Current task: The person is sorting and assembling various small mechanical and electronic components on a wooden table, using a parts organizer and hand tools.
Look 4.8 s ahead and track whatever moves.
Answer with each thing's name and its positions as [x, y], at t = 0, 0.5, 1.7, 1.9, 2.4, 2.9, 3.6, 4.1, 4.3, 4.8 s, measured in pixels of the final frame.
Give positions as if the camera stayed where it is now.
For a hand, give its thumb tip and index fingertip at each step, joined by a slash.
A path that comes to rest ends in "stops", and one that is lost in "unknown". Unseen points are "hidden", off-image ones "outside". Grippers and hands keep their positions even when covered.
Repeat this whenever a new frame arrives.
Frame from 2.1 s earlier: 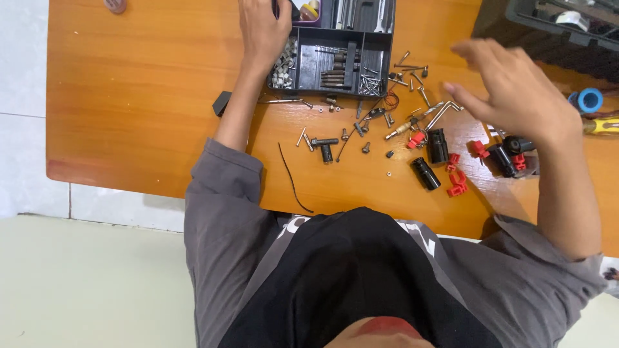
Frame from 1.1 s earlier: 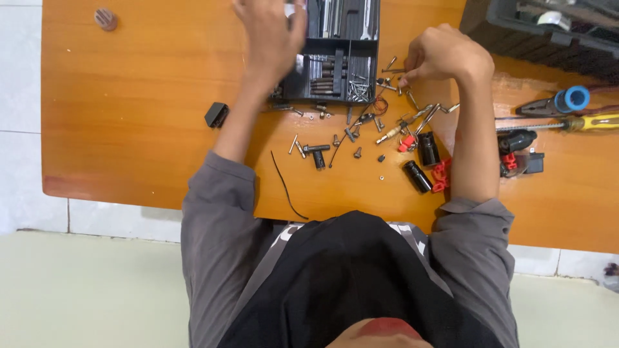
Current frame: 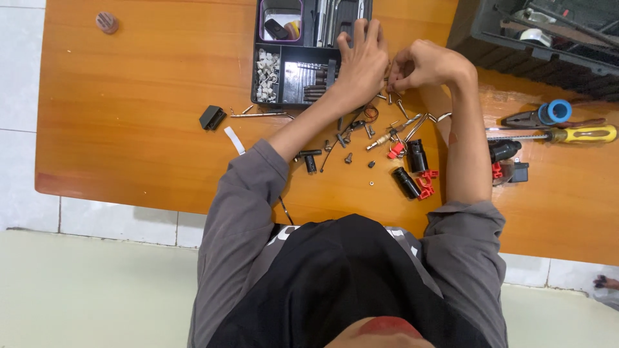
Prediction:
silver threaded screw: hidden [406, 72] [407, 33] [408, 34] [406, 26] [412, 26] [411, 24] [411, 16] stops
left hand: [376, 73]/[375, 47] [375, 67]/[390, 41] [408, 45]/[399, 31] [408, 46]/[398, 32] [400, 37]/[396, 22] [403, 39]/[405, 24] [400, 32]/[401, 15] [396, 23]/[398, 11] [396, 16]/[398, 4] [400, 23]/[399, 9]
right hand: [398, 85]/[396, 79] [411, 76]/[410, 70] [430, 22]/[424, 16] [428, 26]/[425, 14] [427, 25]/[424, 23] [428, 17]/[431, 14] [428, 31]/[436, 19] [433, 19]/[430, 17] [417, 23]/[426, 18] [425, 29]/[431, 18]

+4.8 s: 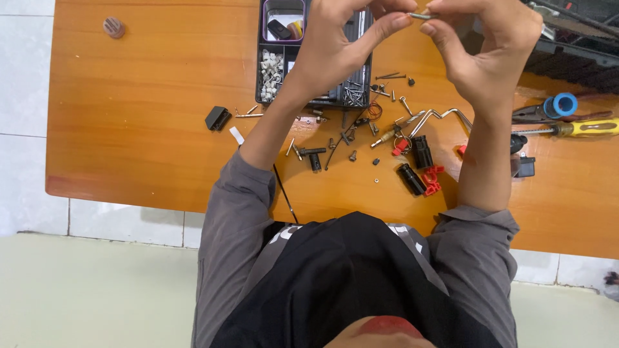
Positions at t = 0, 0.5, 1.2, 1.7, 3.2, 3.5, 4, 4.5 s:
short silver screw: [393, 96] [393, 96] [393, 96] hidden [391, 51] [379, 47] hidden hidden
left hand: [407, 21]/[407, 7] [411, 27]/[410, 13] [391, 25]/[399, 20] [373, 15]/[385, 14] [377, 33]/[377, 36] [383, 28]/[388, 37] [372, 59]/[372, 54] [364, 52]/[361, 48]
right hand: [433, 27]/[439, 15] [436, 31]/[432, 25] [400, 100]/[404, 75] [398, 102]/[403, 86] [399, 54]/[399, 52] [397, 42]/[401, 34] [381, 66]/[398, 43] [387, 60]/[402, 42]

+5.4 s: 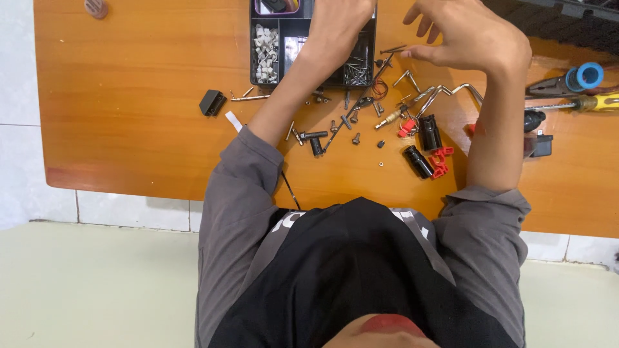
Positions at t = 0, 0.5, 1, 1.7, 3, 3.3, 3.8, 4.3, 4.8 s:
small silver nut: hidden hidden hidden hidden [299, 99] [296, 102] [205, 50] hidden hidden
left hand: [350, 15]/[362, 5] [351, 42]/[370, 5] [362, 36]/[378, 23] [382, 46]/[375, 32] [285, 99]/[292, 92] [288, 100]/[283, 99] [206, 57]/[203, 60] [230, 65]/[232, 61] [323, 62]/[325, 56]
right hand: [405, 52]/[417, 21] [411, 59]/[404, 51] [401, 66]/[394, 55] [413, 56]/[405, 50] [375, 120]/[365, 106] [367, 118]/[365, 109] [370, 121]/[355, 107] [369, 125]/[357, 111] [368, 125]/[370, 120]

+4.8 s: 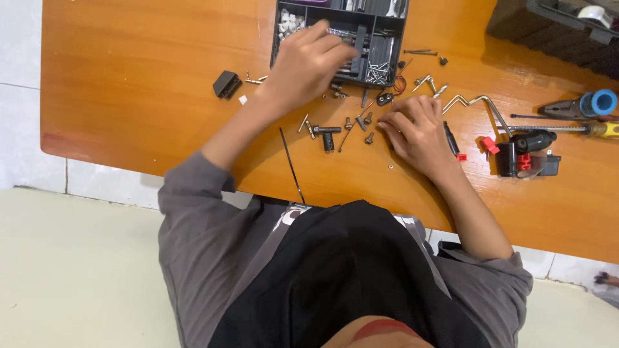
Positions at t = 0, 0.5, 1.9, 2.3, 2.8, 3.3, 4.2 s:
left hand: [346, 56]/[350, 50] [388, 26]/[395, 24] [380, 43]/[368, 36] [372, 43]/[367, 39] [414, 110]/[415, 94] [386, 28]/[389, 20] [391, 41]/[405, 39]
right hand: [382, 126]/[385, 120] [384, 123]/[389, 117] [387, 123]/[391, 118] [395, 117]/[400, 111] [421, 106]/[422, 102] [432, 101]/[432, 84] [452, 100]/[438, 91]

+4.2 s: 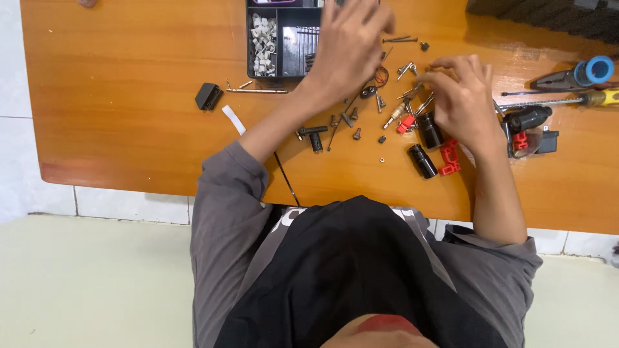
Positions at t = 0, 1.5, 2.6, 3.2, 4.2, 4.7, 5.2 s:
brass-tipped metal tool: [397, 113] [414, 86] [453, 41] stops
thin silver bolt: [415, 71] [415, 71] [415, 71] [415, 79] [431, 68] stops
silver bolt: [403, 71] [403, 71] [403, 71] hidden [395, 54] [395, 53] [406, 55]
left hand: [371, 35]/[383, 32] [394, 84]/[395, 76] [369, 95]/[375, 86] [393, 74]/[399, 63] [382, 72]/[391, 64] [381, 70]/[388, 63] [389, 71]/[396, 61]
right hand: [440, 88]/[425, 80] [452, 91]/[444, 88] [468, 82]/[471, 76] [426, 87]/[427, 85] [444, 80]/[438, 73] stops

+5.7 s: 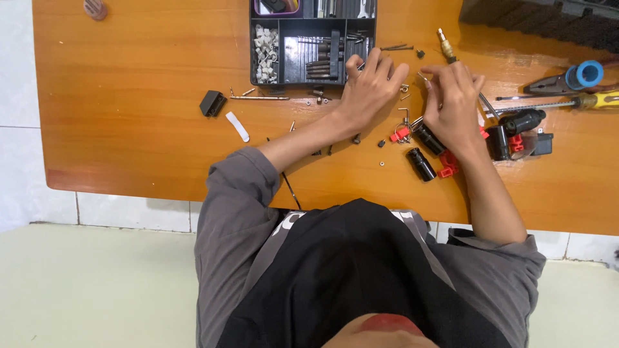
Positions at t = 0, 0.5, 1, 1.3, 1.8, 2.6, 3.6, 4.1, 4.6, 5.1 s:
thin silver bolt: [423, 76] [410, 87] [412, 82] [427, 75] [431, 74] [423, 80] [418, 89] [417, 93] stops
small metal nut: [404, 88] [404, 89] [404, 85] [408, 76] [413, 75] [413, 79] [412, 90] [412, 95] [413, 97] hidden
left hand: [389, 76]/[392, 74] [393, 80]/[400, 71] [394, 83]/[400, 71] [409, 79]/[404, 74] [402, 75]/[409, 71] [410, 80]/[408, 77] [415, 95]/[407, 89] [413, 99]/[408, 91] [414, 102]/[407, 95] [414, 104]/[408, 98]
right hand: [433, 85]/[427, 76] [427, 94]/[414, 84] [419, 88]/[417, 82] [437, 79]/[437, 75] [443, 76]/[444, 72] [443, 84]/[436, 77] [442, 92]/[429, 82] [438, 98]/[428, 91] [433, 96]/[424, 94] [431, 95]/[424, 95]

